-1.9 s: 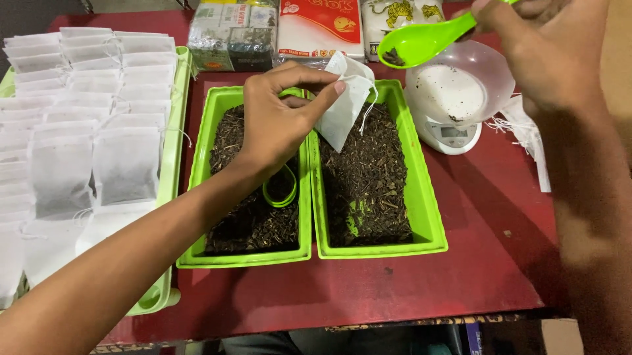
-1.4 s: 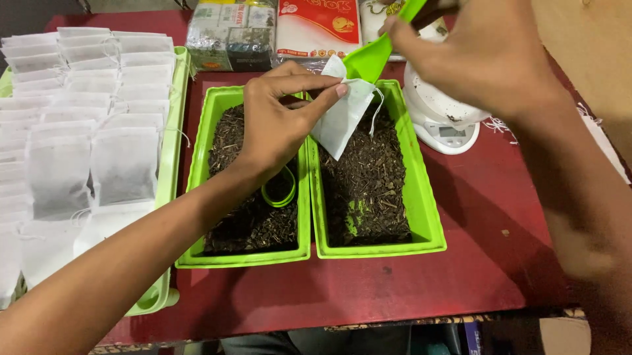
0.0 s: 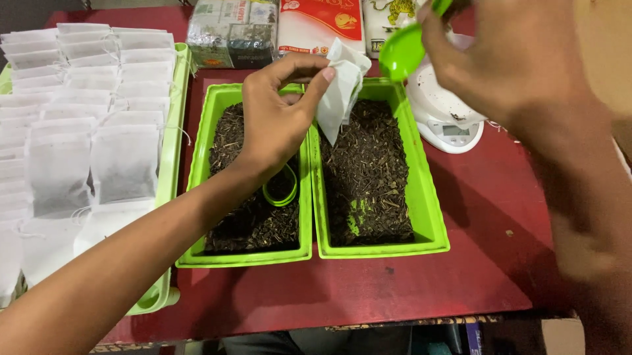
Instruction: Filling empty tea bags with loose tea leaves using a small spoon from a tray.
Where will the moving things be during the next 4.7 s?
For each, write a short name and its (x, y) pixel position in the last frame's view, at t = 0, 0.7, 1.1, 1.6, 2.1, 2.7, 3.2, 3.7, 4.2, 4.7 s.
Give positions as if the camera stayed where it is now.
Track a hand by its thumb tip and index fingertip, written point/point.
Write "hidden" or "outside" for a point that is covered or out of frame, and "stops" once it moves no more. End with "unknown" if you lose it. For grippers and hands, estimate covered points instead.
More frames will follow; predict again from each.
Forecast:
white drawstring tea bag: (339, 93) (344, 98) (349, 103) (387, 53) (381, 77) (373, 64) (384, 92) (378, 94) (374, 79) (349, 98)
green plastic spoon: (419, 34) (406, 90) (412, 68) stops
left hand: (331, 74)/(332, 64) (330, 76)/(340, 70) (337, 87)/(348, 80) (331, 94)/(345, 79) (350, 109)/(350, 99) (354, 106)/(349, 95) (360, 117)/(359, 101) (365, 124)/(363, 100) (367, 125)/(364, 101) (366, 118)/(362, 104)
right hand: (421, 26)/(437, 18) (406, 77)/(401, 39) (373, 116)/(368, 93) (395, 85)/(395, 89) (386, 114)/(382, 109) (392, 106)/(391, 99) (382, 115)/(380, 98) (384, 118)/(377, 105) (380, 122)/(376, 104) (381, 121)/(381, 106)

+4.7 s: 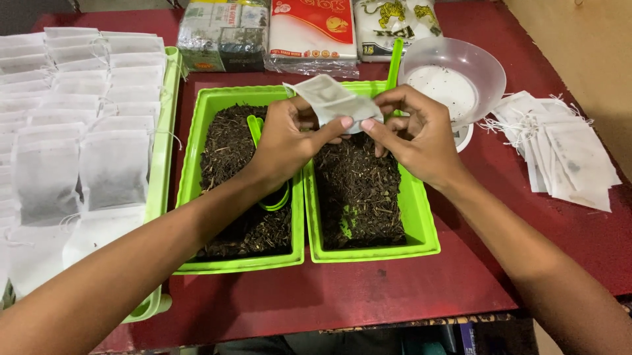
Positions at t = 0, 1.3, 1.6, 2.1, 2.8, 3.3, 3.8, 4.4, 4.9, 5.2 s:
white drawstring tea bag: (338, 103) (364, 83) (360, 74) (354, 70) (356, 84) (355, 89) (366, 81) (363, 98) (364, 93) (360, 103)
left hand: (354, 123)/(350, 108) (340, 115)/(342, 106) (330, 99)/(330, 91) (338, 107)/(336, 93) (345, 111)/(341, 105) (346, 115)/(338, 100) (352, 123)/(341, 96) (350, 123)/(346, 111) (348, 115)/(341, 89) (345, 112)/(344, 93)
right hand: (369, 125)/(369, 110) (375, 115)/(375, 108) (378, 113)/(375, 111) (371, 120)/(371, 109) (375, 116)/(375, 110) (375, 114)/(375, 110) (362, 127)/(366, 118) (368, 123)/(365, 107) (375, 115)/(372, 103) (376, 121)/(375, 100)

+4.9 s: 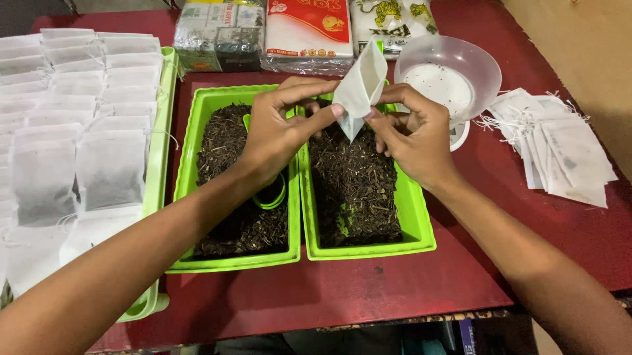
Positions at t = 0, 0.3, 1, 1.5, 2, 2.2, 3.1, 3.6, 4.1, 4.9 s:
white drawstring tea bag: (359, 91) (355, 100) (354, 107) (352, 105) (346, 101) (332, 107) (334, 98) (334, 104) stops
green plastic spoon: (379, 49) (379, 49) (379, 49) (379, 49) (379, 49) (379, 49) (379, 49) (393, 99) (401, 92) (420, 77)
left hand: (343, 112)/(336, 87) (340, 110)/(339, 90) (336, 100)/(334, 90) (339, 98)/(338, 83) (327, 92)/(329, 77) (314, 90)/(323, 79) (322, 89)/(321, 76) (323, 93)/(322, 81) (326, 92)/(324, 79) (328, 94)/(328, 83)
right hand: (371, 112)/(368, 100) (371, 119)/(370, 98) (384, 102)/(380, 98) (374, 112)/(371, 104) (380, 106)/(377, 97) (387, 101)/(383, 89) (368, 107)/(365, 94) (383, 96)/(389, 67) (409, 71)/(422, 67) (434, 50)/(451, 57)

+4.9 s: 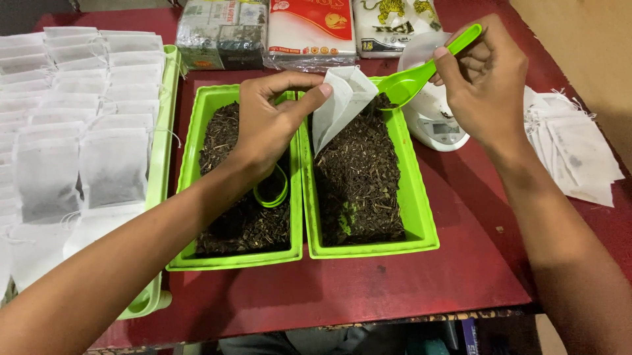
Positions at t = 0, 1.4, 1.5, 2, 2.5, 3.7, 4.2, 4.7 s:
white drawstring tea bag: (340, 105) (331, 108) (332, 108) (331, 105) (338, 109) (335, 115) (337, 112) (322, 93)
green plastic spoon: (425, 72) (354, 43) (336, 43) (315, 47) (311, 62) (332, 60) (325, 55) (386, 32)
left hand: (331, 91)/(331, 81) (334, 92)/(329, 77) (333, 89)/(329, 75) (331, 88)/(328, 76) (333, 93)/(333, 76) (327, 90)/(329, 79) (331, 94)/(329, 93) (305, 74)/(305, 76)
right hand: (438, 46)/(456, 54) (362, 20)/(373, 21) (347, 38)/(347, 19) (334, 49)/(332, 23) (331, 70)/(337, 55) (337, 60)/(337, 43) (336, 32)/(331, 4) (393, 4)/outside

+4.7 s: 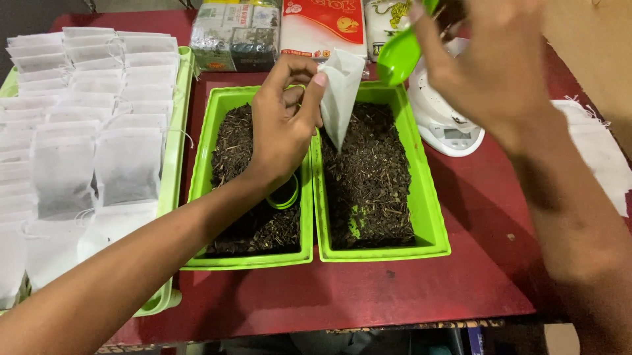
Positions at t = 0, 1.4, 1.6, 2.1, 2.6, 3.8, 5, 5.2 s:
white drawstring tea bag: (339, 97) (345, 104) (346, 105) (350, 108) (358, 111) (351, 117) (337, 89) (339, 90)
green plastic spoon: (411, 37) (410, 94) (412, 94) (421, 85) (466, 50) (360, 63) (383, 78) (389, 80)
left hand: (323, 78)/(322, 79) (334, 87)/(337, 79) (334, 86)/(338, 83) (340, 91)/(341, 85) (352, 96)/(352, 87) (350, 94)/(351, 87) (319, 74)/(322, 69) (320, 75)/(323, 72)
right hand: (412, 9)/(426, 1) (417, 80)/(430, 76) (418, 79)/(432, 76) (430, 68)/(444, 68) (486, 26)/(499, 23) (356, 73)/(363, 48) (384, 75)/(388, 62) (396, 71)/(401, 66)

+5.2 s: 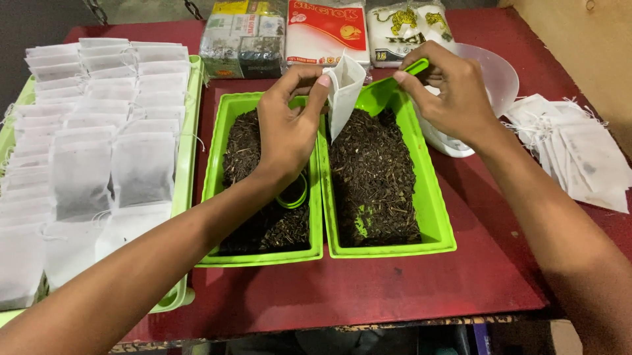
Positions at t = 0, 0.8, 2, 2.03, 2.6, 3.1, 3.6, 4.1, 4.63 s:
white drawstring tea bag: (344, 94) (347, 102) (356, 116) (356, 116) (350, 115) (353, 113) (345, 95) (350, 106) (349, 99)
green plastic spoon: (391, 85) (400, 85) (414, 37) (412, 38) (382, 59) (382, 59) (420, 36) (395, 120) (394, 131)
left hand: (326, 80)/(328, 77) (331, 85)/(334, 81) (350, 93)/(349, 83) (350, 93)/(348, 83) (350, 95)/(347, 83) (350, 91)/(347, 81) (330, 83)/(331, 71) (330, 83)/(338, 76) (329, 85)/(335, 74)
right hand: (398, 76)/(402, 71) (401, 73)/(413, 69) outside/(444, 11) outside/(439, 13) (380, 36)/(395, 36) (381, 33)/(385, 14) (438, 4)/(461, 33) (397, 104)/(396, 92) (377, 118)/(381, 118)

